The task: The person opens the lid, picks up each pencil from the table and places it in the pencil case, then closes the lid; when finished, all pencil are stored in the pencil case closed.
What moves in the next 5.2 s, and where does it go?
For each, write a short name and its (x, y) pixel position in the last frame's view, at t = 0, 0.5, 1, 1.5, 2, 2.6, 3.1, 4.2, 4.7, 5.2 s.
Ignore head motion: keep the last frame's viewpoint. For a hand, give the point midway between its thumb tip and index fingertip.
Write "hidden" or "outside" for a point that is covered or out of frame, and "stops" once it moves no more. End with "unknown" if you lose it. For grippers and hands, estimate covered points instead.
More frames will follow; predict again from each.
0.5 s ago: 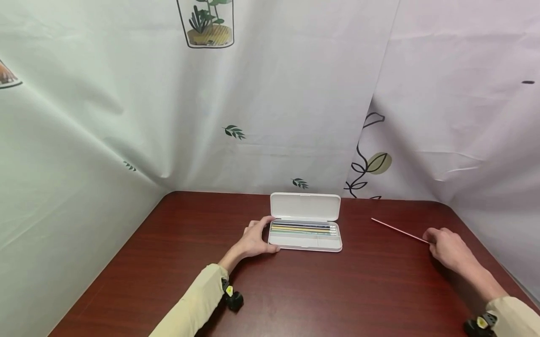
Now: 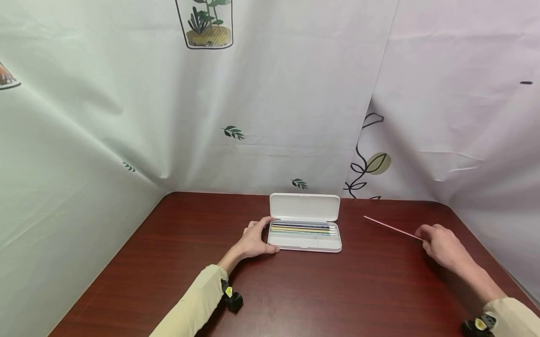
pink pencil: (396, 229) (382, 226) (367, 226) (345, 224) (326, 222) (307, 221) stops
right hand: (423, 242) (411, 239) (395, 236) (369, 232) (349, 229) (331, 228) (325, 226) (329, 216) (344, 204) (339, 194)

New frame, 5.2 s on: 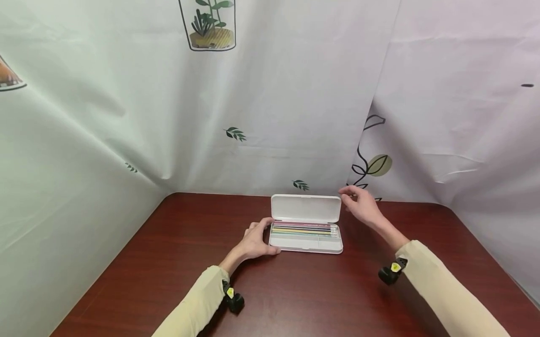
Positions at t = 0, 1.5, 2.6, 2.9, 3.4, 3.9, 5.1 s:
white pencil case with hinged lid: (306, 225) (306, 226) (306, 230) (307, 231) (306, 233) stops
left hand: (273, 237) (273, 238) (264, 211) (269, 211) (272, 216) (272, 225) (272, 243)
right hand: (340, 196) (333, 204) (335, 213) (335, 215) (336, 220) (337, 228) (337, 246)

